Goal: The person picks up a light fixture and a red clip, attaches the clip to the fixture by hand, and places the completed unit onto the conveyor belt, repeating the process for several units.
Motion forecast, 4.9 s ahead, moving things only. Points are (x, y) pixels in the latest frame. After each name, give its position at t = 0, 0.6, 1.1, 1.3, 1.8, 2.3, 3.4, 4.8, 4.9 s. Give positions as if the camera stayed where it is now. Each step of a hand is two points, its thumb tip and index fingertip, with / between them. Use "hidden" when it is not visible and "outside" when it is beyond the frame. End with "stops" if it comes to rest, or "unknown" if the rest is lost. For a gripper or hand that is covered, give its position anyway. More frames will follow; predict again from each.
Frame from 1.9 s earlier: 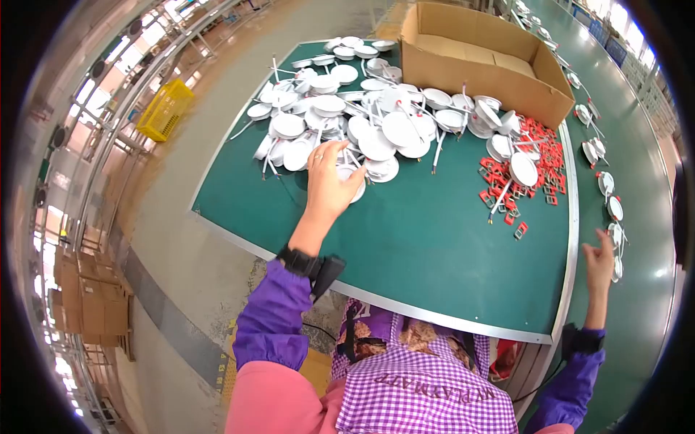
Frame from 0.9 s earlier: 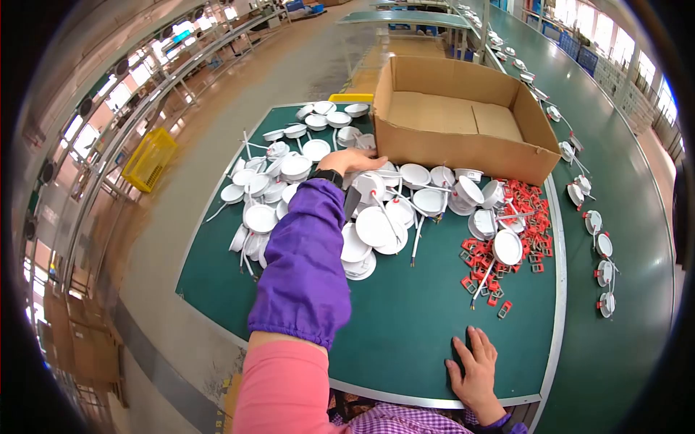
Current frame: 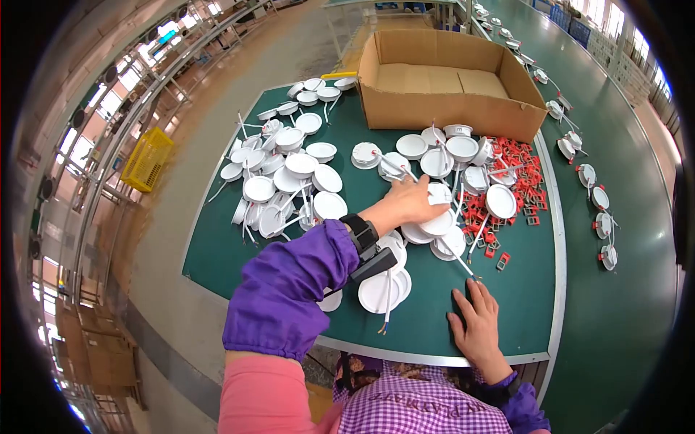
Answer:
pile of white light fixtures: (364, 201) (349, 204) (367, 210) (391, 210) (395, 205) (396, 196) (396, 196) (359, 185) (357, 188)
left hand: (445, 210)/(418, 182) (255, 178)/(246, 173) (320, 205)/(315, 201) (363, 217)/(345, 201) (376, 233)/(351, 207) (378, 352)/(362, 285) (257, 202)/(245, 188) (274, 119)/(275, 114) (279, 134)/(276, 122)
right hand: (453, 316)/(458, 293) (454, 317)/(459, 293) (418, 342)/(426, 308) (380, 361)/(366, 334) (399, 332)/(393, 312) (457, 325)/(461, 303) (441, 165)/(427, 117) (291, 110)/(290, 105) (293, 120)/(294, 112)

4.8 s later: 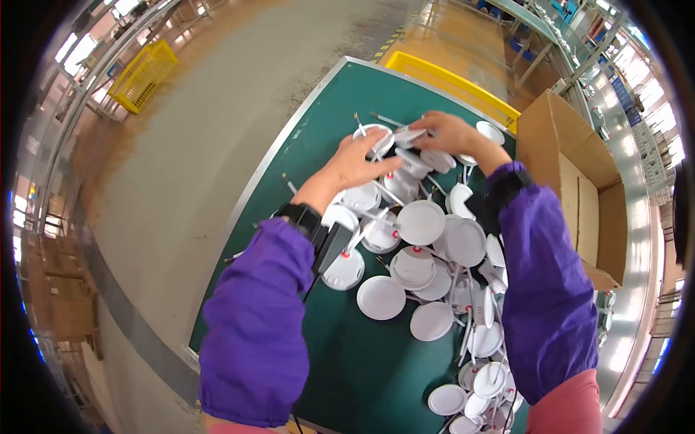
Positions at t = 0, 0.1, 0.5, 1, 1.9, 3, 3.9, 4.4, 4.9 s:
pile of white light fixtures: (429, 244) (428, 251) (445, 316) (420, 317) (439, 325) (471, 353) (489, 361) stops
pile of red clips: (568, 330) (568, 330) (568, 330) (568, 330) (568, 330) (568, 330) (568, 330) (568, 330) (561, 316)
white round light fixture: hidden hidden hidden hidden hidden (515, 433) (525, 431) stops
left hand: (399, 164)/(384, 135) (402, 199)/(388, 156) (416, 337)/(421, 282) (334, 272)/(323, 228) (388, 298)/(376, 272) (442, 403)/(427, 396) outside outside/(534, 415) outside/(534, 422)
right hand: (418, 147)/(411, 129) (424, 175)/(419, 150) (460, 141)/(470, 118) (421, 193)/(421, 169) (504, 311)/(506, 270) outside (521, 433)/(524, 432) (574, 381)/(583, 369) (584, 307)/(585, 293)

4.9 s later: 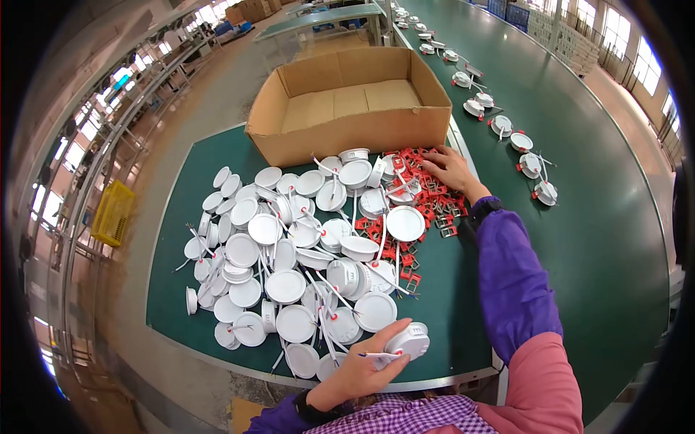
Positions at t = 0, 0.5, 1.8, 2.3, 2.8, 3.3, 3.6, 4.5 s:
pile of red clips: (426, 197) (424, 250) (427, 282) stops
white round light fixture: (407, 342) (417, 351) (387, 353) (395, 349) (421, 352) (430, 349) (434, 354) (432, 373)
red spring clip: hidden hidden (444, 324) (468, 335) (474, 332) (456, 342) (452, 348) (454, 360)
left hand: (407, 360)/(406, 321) (415, 367)/(414, 328) (383, 364)/(377, 336) (392, 361)/(388, 331) (418, 364)/(419, 334) (432, 363)/(433, 336) (436, 366)/(437, 340) (428, 388)/(436, 360)
right hand: (424, 165)/(426, 156) (436, 240)/(441, 231) (445, 323)/(447, 322) (471, 344)/(469, 332) (474, 330)/(474, 325) (458, 351)/(461, 344) (458, 358)/(462, 350) (448, 382)/(454, 354)

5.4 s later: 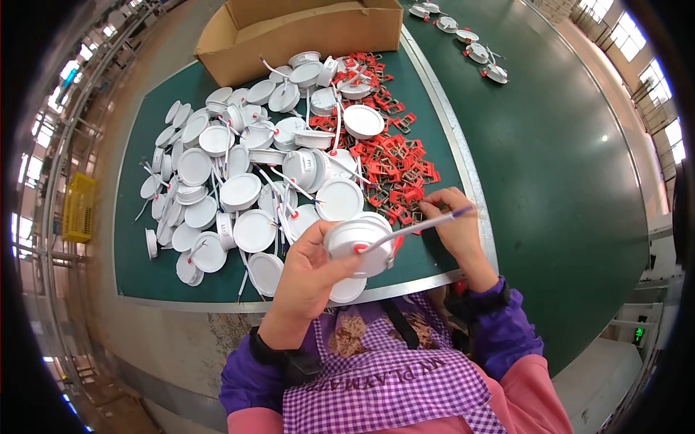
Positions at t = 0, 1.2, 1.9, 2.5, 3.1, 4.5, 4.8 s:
white round light fixture: (359, 246) (388, 250) (391, 251) (405, 262) (518, 171) (534, 142) (534, 142)
white round light fixture: (345, 285) (345, 285) (345, 285) (345, 285) (348, 275) (375, 227) (386, 235)
red spring clip: (395, 245) hidden hidden hidden (501, 179) (524, 146) (524, 146)
red spring clip: (418, 215) (421, 225) (420, 238) (436, 244) (535, 163) hidden hidden
left hand: (361, 263)/(354, 227) (400, 258)/(392, 231) (403, 261)/(396, 235) (415, 279)/(412, 252) (364, 290)/(362, 242) (361, 214)/(386, 210) (383, 230)/(392, 216)
right hand: (422, 205)/(428, 200) (426, 234)/(424, 228) (425, 253)/(429, 244) (441, 262)/(442, 231) (527, 169)/(526, 160) (428, 223)/(417, 197) (427, 222)/(418, 207)

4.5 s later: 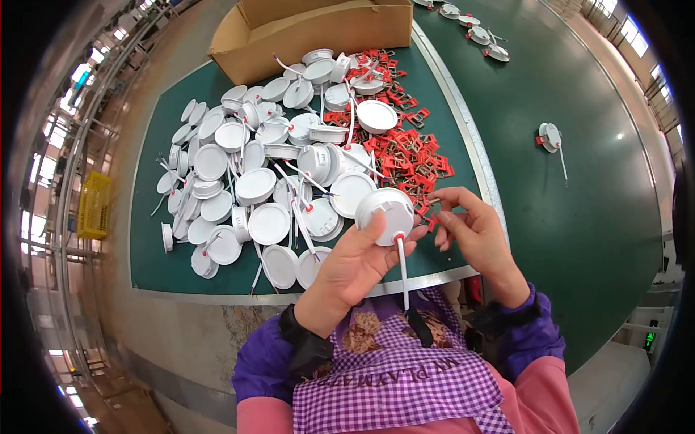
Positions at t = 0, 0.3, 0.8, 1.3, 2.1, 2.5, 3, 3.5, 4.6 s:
white round light fixture: (384, 216) (397, 225) (395, 220) (404, 221) (407, 219) (368, 224) (356, 212) (397, 223) (408, 219)
red spring clip: (428, 207) (432, 210) (429, 211) (435, 215) (438, 201) (373, 191) hidden hidden hidden
red spring clip: hidden hidden hidden hidden hidden (425, 221) (428, 228) (433, 209) (432, 217)
left hand: (372, 206)/(399, 203) (395, 223)/(404, 209) (408, 231)/(401, 206) (414, 234)/(410, 212) (415, 237)/(413, 207) (366, 227)/(358, 187) (351, 216)/(347, 187) (392, 224)/(385, 205) (408, 232)/(398, 203)
right hand: (441, 216)/(430, 191) (439, 215)/(431, 200) (431, 223)/(434, 216) (438, 229)/(438, 221) (437, 222)/(438, 192) (433, 215)/(436, 202) (441, 240)/(425, 223) (444, 213)/(443, 198) (431, 225)/(436, 210)

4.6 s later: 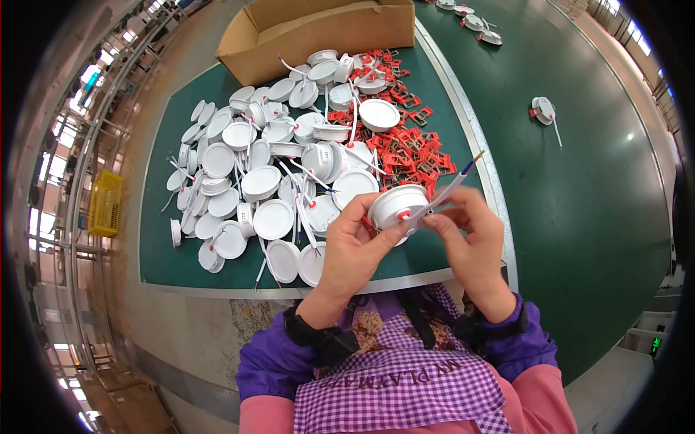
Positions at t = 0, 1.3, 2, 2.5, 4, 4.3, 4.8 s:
white round light fixture: (400, 210) (529, 152) stops
white round light fixture: hidden (326, 188) (347, 207) (395, 221) (391, 216) (389, 213) (342, 221)
red spring clip: hidden (411, 188) (420, 197) (429, 204) (420, 204) (425, 193) (345, 190)
left hand: (404, 226)/(395, 198) (347, 225)/(327, 152) (348, 216)/(354, 194) (395, 224)/(400, 207) (403, 231)/(396, 210) (401, 233)/(396, 195) (352, 229)/(342, 190)
right hand: (428, 220)/(434, 205) (422, 200)/(417, 193) (428, 199)/(428, 192) (429, 211)/(427, 200) (426, 215)/(428, 206) (427, 216)/(428, 184) (411, 196)/(410, 183)

